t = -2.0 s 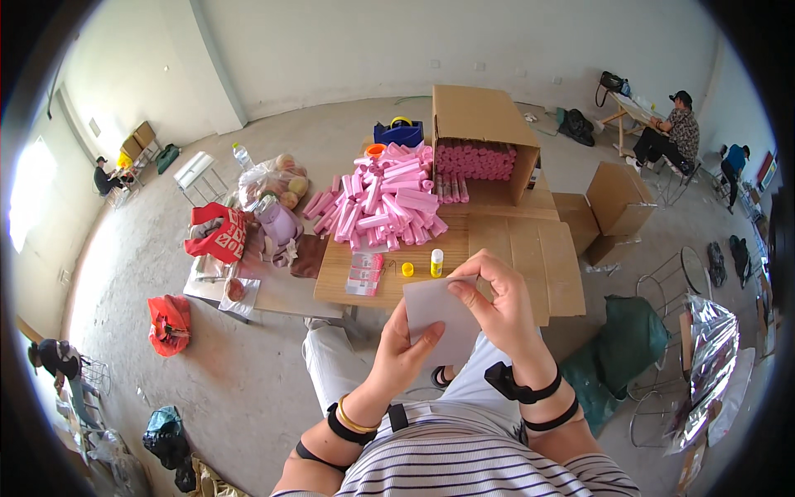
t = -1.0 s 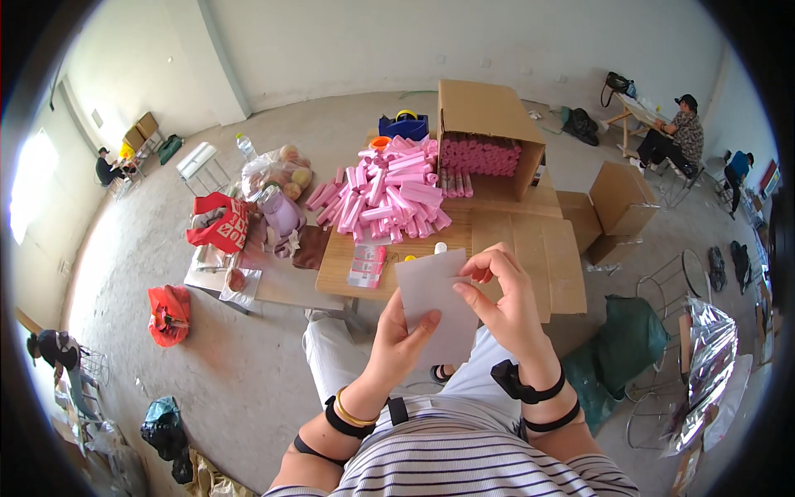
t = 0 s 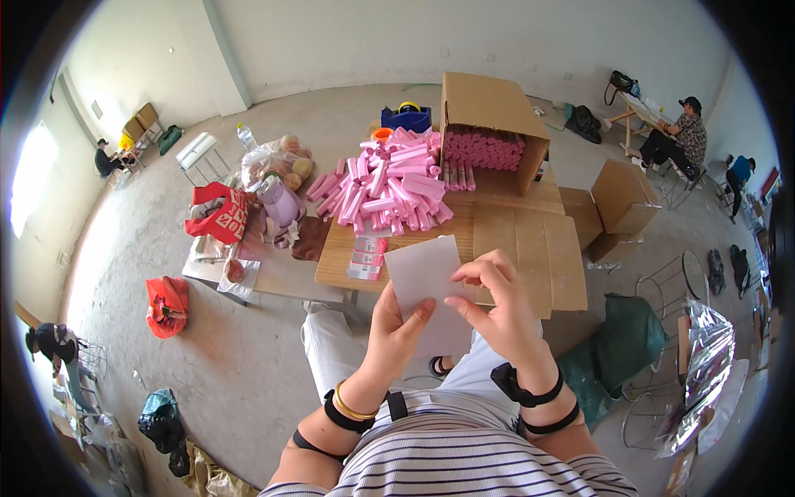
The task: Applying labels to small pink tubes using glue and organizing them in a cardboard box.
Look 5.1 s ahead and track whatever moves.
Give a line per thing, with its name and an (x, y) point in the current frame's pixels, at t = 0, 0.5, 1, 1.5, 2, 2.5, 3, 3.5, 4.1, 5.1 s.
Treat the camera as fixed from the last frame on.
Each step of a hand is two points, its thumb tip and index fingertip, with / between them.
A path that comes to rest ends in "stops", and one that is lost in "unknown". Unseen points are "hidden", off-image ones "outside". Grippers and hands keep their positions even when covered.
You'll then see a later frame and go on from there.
stack of white-backed paper labels: (430, 292) (433, 297) (436, 294) (436, 295) (432, 297) (436, 291) (435, 284) (443, 287) (469, 311) (496, 292)
left hand: (434, 303)/(426, 273) (408, 288)/(428, 279) (420, 292)/(436, 280) (418, 295)/(435, 282) (403, 287)/(423, 276) (409, 284)/(429, 272) (434, 298)/(434, 275) (437, 298)/(437, 276) (464, 315)/(466, 299) (477, 330)/(489, 302)
right hand: (455, 299)/(465, 279) (452, 300)/(465, 288) (463, 291)/(473, 288) (460, 289)/(472, 287) (447, 301)/(459, 295) (455, 284)/(464, 280) (461, 282)/(471, 258) (459, 291)/(460, 282) (483, 319)/(482, 321) (508, 299)/(511, 301)

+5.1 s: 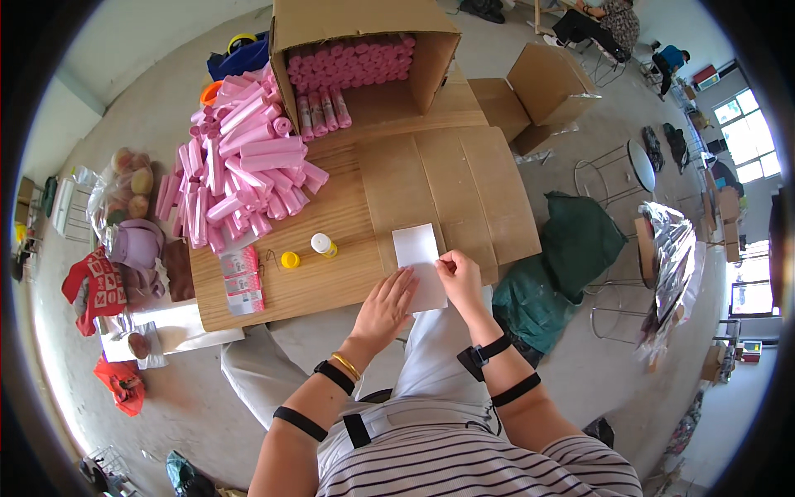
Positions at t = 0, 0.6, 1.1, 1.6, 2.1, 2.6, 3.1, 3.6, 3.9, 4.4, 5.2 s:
stack of white-backed paper labels: (420, 266) (421, 267) (416, 264) (426, 250) (420, 267) (422, 269) (422, 269) (422, 269) (419, 268) stops
yellow glue stick: (324, 245) (324, 245) (324, 245) (356, 234) (470, 269) (457, 277) (478, 349) (518, 269) (479, 254) (446, 243) (447, 242)
left hand: (410, 317)/(414, 280) (408, 316)/(415, 282) (408, 307)/(416, 283) (414, 307)/(419, 282) (428, 309)/(414, 274) (438, 282)/(427, 265) (471, 344)/(473, 315) (438, 355)/(434, 313) (427, 335)/(425, 290) (426, 345)/(416, 304) (435, 325)/(426, 286)
right hand: (438, 262)/(442, 263) (437, 263)/(444, 259) (419, 258)/(423, 249) (361, 244)/(360, 226) (460, 266)/(455, 263) (449, 280)/(445, 275) (492, 305)/(457, 336) (522, 271)/(514, 266) (488, 244)/(483, 254) (456, 233)/(452, 243) (456, 232)/(452, 243)

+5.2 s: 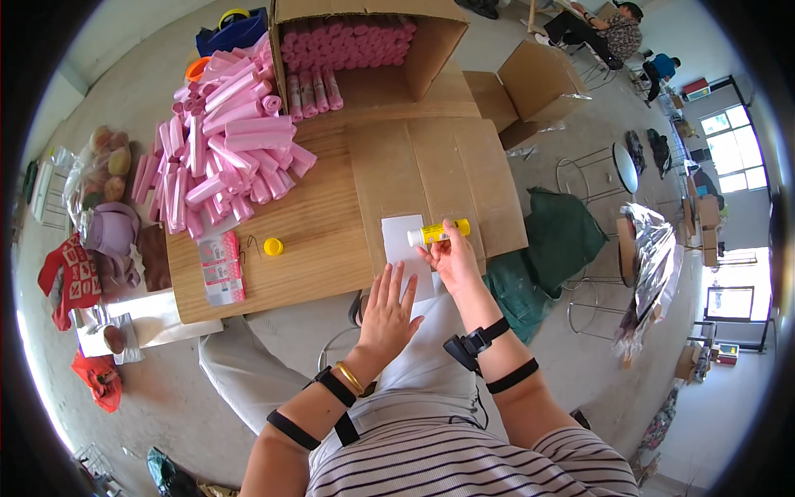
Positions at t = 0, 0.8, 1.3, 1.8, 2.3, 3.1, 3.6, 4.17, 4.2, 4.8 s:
yellow glue stick: (439, 232) (438, 235) (404, 244) (397, 244) (397, 222) (413, 215) (430, 212) (457, 213) (457, 213) (446, 207)
left hand: (422, 317)/(413, 277) (413, 316)/(414, 279) (410, 307)/(415, 277) (414, 303)/(415, 274) (416, 300)/(417, 273) (414, 301)/(419, 270) stops
right hand: (446, 222)/(441, 233) (438, 227)/(433, 236) (395, 250)/(401, 238) (393, 247)/(395, 230) (394, 225)/(396, 212) (410, 219)/(415, 209) (421, 219)/(427, 210) (461, 209)/(455, 212) (463, 208)/(455, 213) (456, 198)/(443, 204)

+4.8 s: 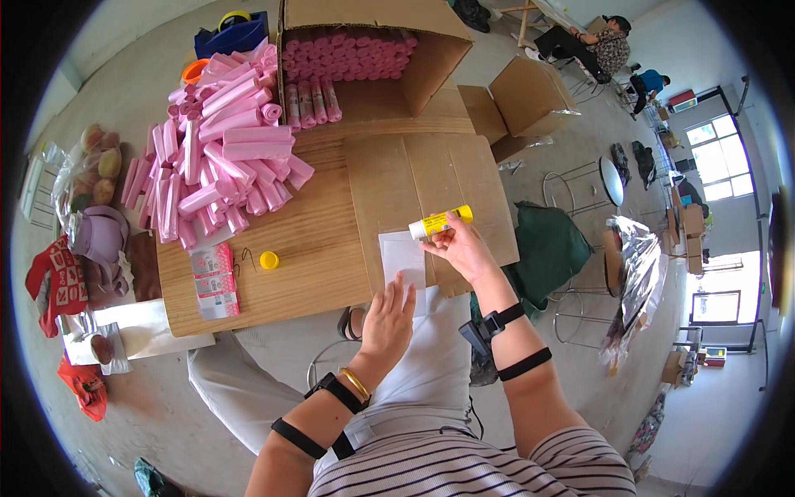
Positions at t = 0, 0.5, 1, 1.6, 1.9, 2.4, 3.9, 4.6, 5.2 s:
yellow glue stick: (441, 222) (436, 223) (404, 234) (435, 220) (402, 228) (432, 223) (407, 265) (407, 269) (433, 231)
right hand: (451, 214)/(437, 220) (444, 214)/(431, 218) (394, 243)/(400, 233) (424, 230)/(429, 222) (393, 237)/(398, 227) (423, 229)/(429, 221) (405, 271)/(407, 258) (405, 275)/(405, 262) (426, 238)/(429, 226)

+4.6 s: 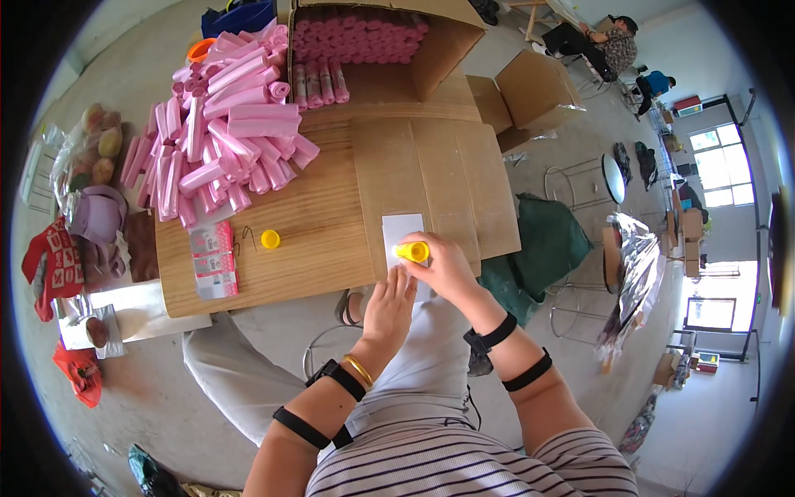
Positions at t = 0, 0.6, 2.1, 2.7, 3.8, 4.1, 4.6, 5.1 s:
stack of white-backed paper labels: (397, 251) (405, 252) (406, 254) (402, 255) (408, 253) (408, 252) (409, 255) (419, 256)
yellow glue stick: (411, 252) (439, 215) (416, 228) (424, 243) (368, 191) (325, 197) stops
left hand: (405, 303)/(410, 275) (404, 302)/(412, 271) (406, 302)/(412, 271) (404, 303)/(411, 271) (416, 292)/(404, 267) (411, 304)/(400, 272) (414, 299)/(409, 269) (241, 211)/(229, 189)
right hand: (408, 259)/(410, 245) (431, 222)/(434, 211) (410, 235)/(415, 224) (414, 250)/(418, 238) (361, 210)/(364, 184) (326, 211)/(325, 186) (441, 232)/(445, 216) (442, 307)/(445, 311)

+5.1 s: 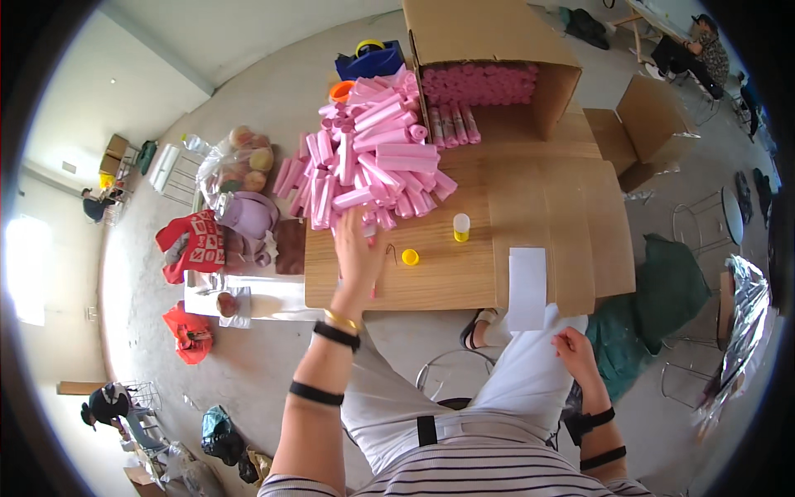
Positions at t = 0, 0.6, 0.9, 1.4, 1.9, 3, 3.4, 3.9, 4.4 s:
single white-backed paper label: hidden hidden hidden hidden hidden hidden (522, 292) (540, 290) (516, 357)
small pink tube: (353, 198) (387, 249) (457, 384) (488, 439) (485, 417) (579, 328) (586, 315) (548, 316) (502, 396)
left hand: (388, 230)/(378, 211) (389, 256)/(397, 263) (460, 394)/(451, 382) (479, 436)/(471, 416) (479, 420)/(470, 396) (509, 328)/(506, 331) (519, 287)/(513, 286) (531, 328)/(531, 303) (489, 400)/(494, 375)
right hand: (554, 340)/(557, 344) (509, 312)/(507, 313) (442, 379)/(452, 367) (500, 411)/(513, 411) (522, 375)/(525, 377) (594, 334)/(587, 330) (602, 322)/(593, 319) (573, 324)/(559, 311) (546, 388)/(531, 370)

